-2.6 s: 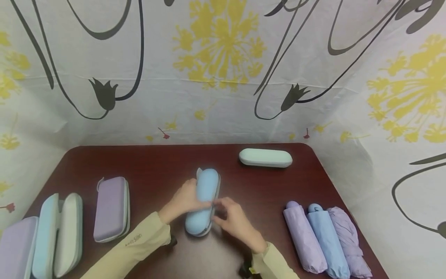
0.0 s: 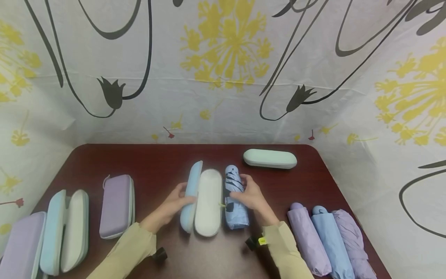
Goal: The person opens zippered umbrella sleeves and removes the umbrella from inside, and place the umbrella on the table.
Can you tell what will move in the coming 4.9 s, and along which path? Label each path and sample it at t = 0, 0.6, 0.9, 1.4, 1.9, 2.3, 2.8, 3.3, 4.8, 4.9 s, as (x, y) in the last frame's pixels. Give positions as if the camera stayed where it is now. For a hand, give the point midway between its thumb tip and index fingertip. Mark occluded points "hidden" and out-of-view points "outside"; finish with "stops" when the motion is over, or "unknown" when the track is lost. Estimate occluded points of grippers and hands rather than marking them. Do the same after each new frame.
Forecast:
light blue zippered umbrella case: (201, 200) (166, 198) (153, 199) (145, 197) (144, 197) (142, 196) (138, 195) stops
blue folded umbrella with black stripes: (236, 198) (268, 220) (281, 226) (287, 229) stops
lilac rectangular zippered case: (117, 206) (117, 206) (110, 207) (103, 207) stops
left hand: (196, 191) (163, 191) (153, 191) (145, 191) (145, 192) (143, 186) (174, 170) (218, 162) (239, 161) (240, 161)
right hand: (240, 185) (272, 206) (285, 212) (290, 216) (289, 216) (288, 216) (289, 199) (294, 167) (285, 160) (284, 160)

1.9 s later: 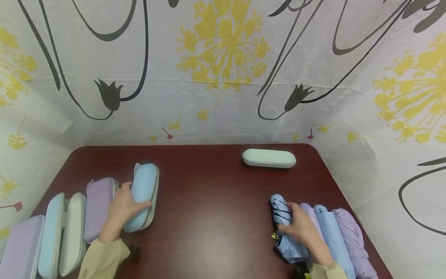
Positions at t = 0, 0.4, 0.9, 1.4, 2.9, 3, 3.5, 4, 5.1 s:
mint green zippered umbrella case: (269, 158) (269, 158) (269, 158) (269, 158) (266, 160) (265, 160) (259, 162) (249, 168) (225, 183)
left hand: (143, 194) (141, 187) (173, 171) (217, 163) (238, 161) (239, 161) (232, 164) (216, 170) (206, 181)
right hand: (288, 216) (288, 216) (289, 198) (293, 166) (284, 159) (283, 160) (277, 161) (268, 167) (247, 180)

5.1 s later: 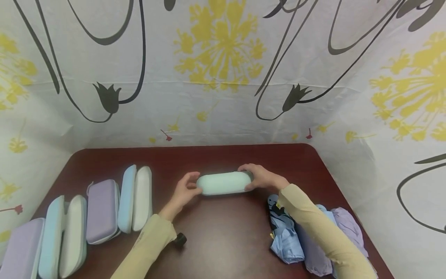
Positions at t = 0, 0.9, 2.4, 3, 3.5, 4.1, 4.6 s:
mint green zippered umbrella case: (224, 184) (209, 193) (211, 194) (212, 196) (209, 195) (210, 193) (208, 192)
left hand: (205, 182) (191, 192) (193, 195) stops
right hand: (245, 181) (233, 184) (236, 180) (239, 184) (246, 189) stops

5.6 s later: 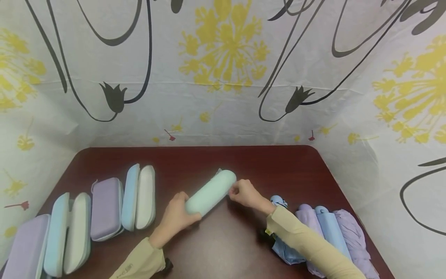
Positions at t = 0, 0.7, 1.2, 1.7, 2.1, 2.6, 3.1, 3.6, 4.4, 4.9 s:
mint green zippered umbrella case: (210, 195) (212, 197) (214, 198) (215, 198) (215, 199) (215, 201) (214, 203) (215, 205) (217, 205) (218, 200)
left hand: (197, 209) (204, 216) (212, 220) (217, 220) (210, 180) (215, 181) (210, 186) (205, 191) stops
right hand: (235, 195) (234, 196) (233, 200) (234, 205) (234, 204) (233, 203) (234, 205) (239, 207) (242, 208) (251, 212)

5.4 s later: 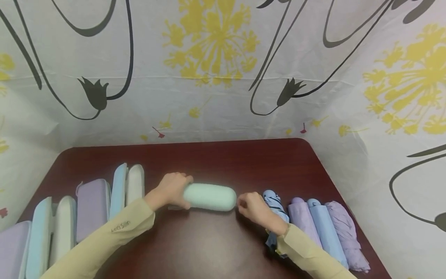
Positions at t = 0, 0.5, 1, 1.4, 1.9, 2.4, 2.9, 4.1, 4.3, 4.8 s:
mint green zippered umbrella case: (209, 197) (206, 196) (204, 194) (202, 192) (203, 191) (203, 192) (204, 195) (194, 203) (192, 203) (190, 202)
left hand: (194, 195) (190, 196) (187, 197) (187, 196) (187, 197) (187, 197) (188, 194) (197, 178) (197, 184) (187, 186)
right hand: (242, 207) (240, 204) (239, 202) (232, 201) (214, 206) (205, 210) (223, 187) (209, 213) (209, 210) (207, 201)

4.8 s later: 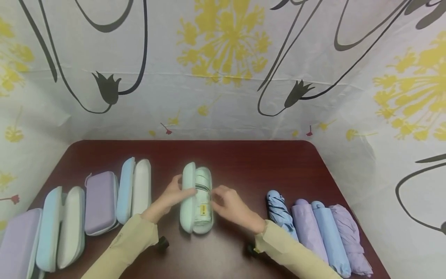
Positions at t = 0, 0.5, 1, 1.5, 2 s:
mint green folded umbrella: (203, 198) (204, 197) (206, 199) (220, 193) hidden
right hand: (213, 199) (205, 192) (207, 191) (223, 185) unknown

